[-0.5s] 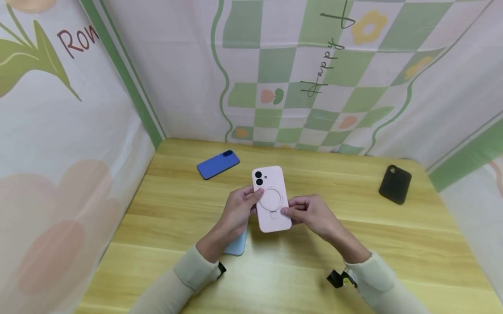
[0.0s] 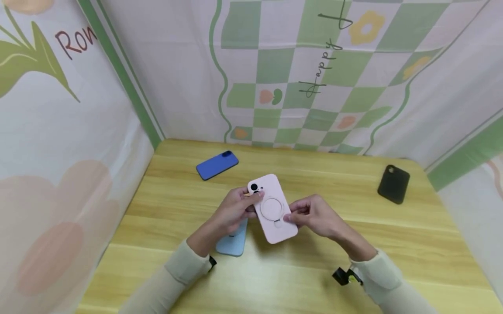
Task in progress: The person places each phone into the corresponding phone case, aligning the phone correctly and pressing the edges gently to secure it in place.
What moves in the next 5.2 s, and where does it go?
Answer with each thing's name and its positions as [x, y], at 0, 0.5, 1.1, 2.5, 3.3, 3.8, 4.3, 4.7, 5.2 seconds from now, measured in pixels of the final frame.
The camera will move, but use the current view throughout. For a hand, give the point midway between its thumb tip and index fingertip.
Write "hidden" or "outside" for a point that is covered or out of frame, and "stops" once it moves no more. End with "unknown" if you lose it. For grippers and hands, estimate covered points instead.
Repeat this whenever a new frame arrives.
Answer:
phone in pink case: [273, 208] [275, 224] [273, 209] [277, 217] [273, 211] [271, 213] [272, 207] [273, 209] [278, 234]
left hand: [275, 194] [277, 206] [271, 197] [277, 205] [277, 202] [275, 200] [272, 195] [272, 199] [284, 218]
right hand: [294, 219] [297, 223] [303, 203] [306, 209] [305, 211] [304, 216] [305, 212] [306, 215] [293, 227]

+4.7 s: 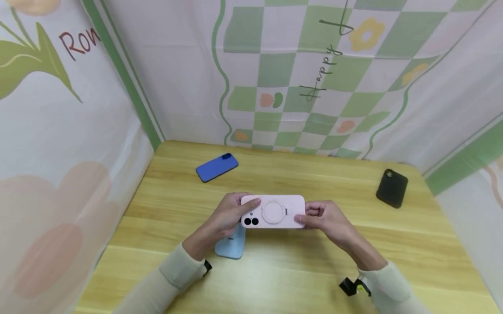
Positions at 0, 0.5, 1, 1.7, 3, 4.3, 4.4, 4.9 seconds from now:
phone in pink case: [273, 212] [278, 236] [279, 220] [282, 228] [283, 233] stops
left hand: [272, 202] [284, 220] [283, 209] [289, 219] [289, 229] [287, 230] [285, 225] [245, 171]
right hand: [306, 217] [293, 230] [297, 219] [300, 228] [303, 235] [303, 232] [306, 228] [355, 192]

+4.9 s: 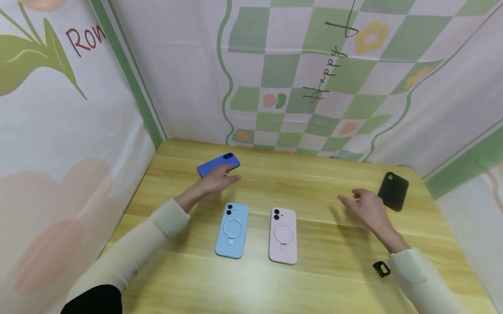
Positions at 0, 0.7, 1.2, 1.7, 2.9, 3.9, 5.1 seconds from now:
dark blue phone: [219, 164] [219, 166] [220, 166] [219, 168] [250, 176] [272, 191] [276, 194]
black phone case: [393, 191] [391, 190] [389, 190] [383, 186] [339, 174] [298, 181] [275, 189]
left hand: [247, 171] [226, 164] [230, 168] [230, 169] [260, 167] [283, 179] [285, 178]
right hand: [356, 194] [402, 190] [402, 192] [397, 189] [347, 171] [305, 176] [288, 183]

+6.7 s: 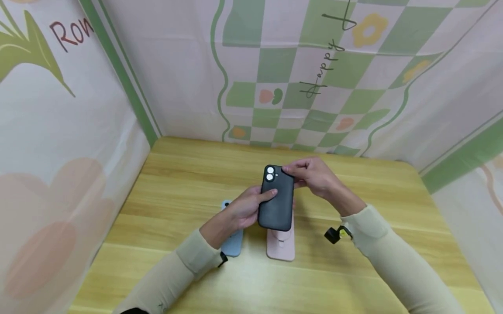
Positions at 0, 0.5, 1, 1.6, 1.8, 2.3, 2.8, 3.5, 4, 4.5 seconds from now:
black phone case: [276, 198] [276, 198] [271, 188] [269, 186] [269, 188] [273, 211] [273, 204] [270, 199] [271, 197] [266, 190]
left hand: [291, 188] [287, 190] [281, 181] [277, 178] [278, 181] [275, 193] [273, 190] [267, 185] [267, 183] [261, 178]
right hand: [293, 171] [294, 171] [293, 183] [291, 194] [291, 196] [294, 211] [297, 200] [303, 193] [302, 191] [299, 197]

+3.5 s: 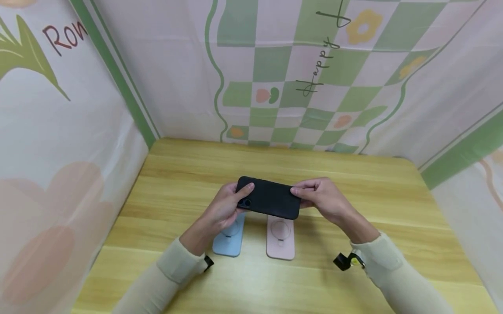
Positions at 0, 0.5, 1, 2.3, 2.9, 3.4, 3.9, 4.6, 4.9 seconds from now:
black phone case: [268, 198] [269, 197] [264, 190] [266, 188] [269, 178] [287, 195] [310, 213] [321, 232] [321, 236]
left hand: [265, 184] [264, 182] [259, 178] [260, 174] [272, 178] [291, 190] [315, 208] [324, 224] [325, 228]
right hand: [301, 191] [300, 189] [297, 196] [297, 199] [295, 195] [307, 192] [327, 212] [337, 232] [338, 238]

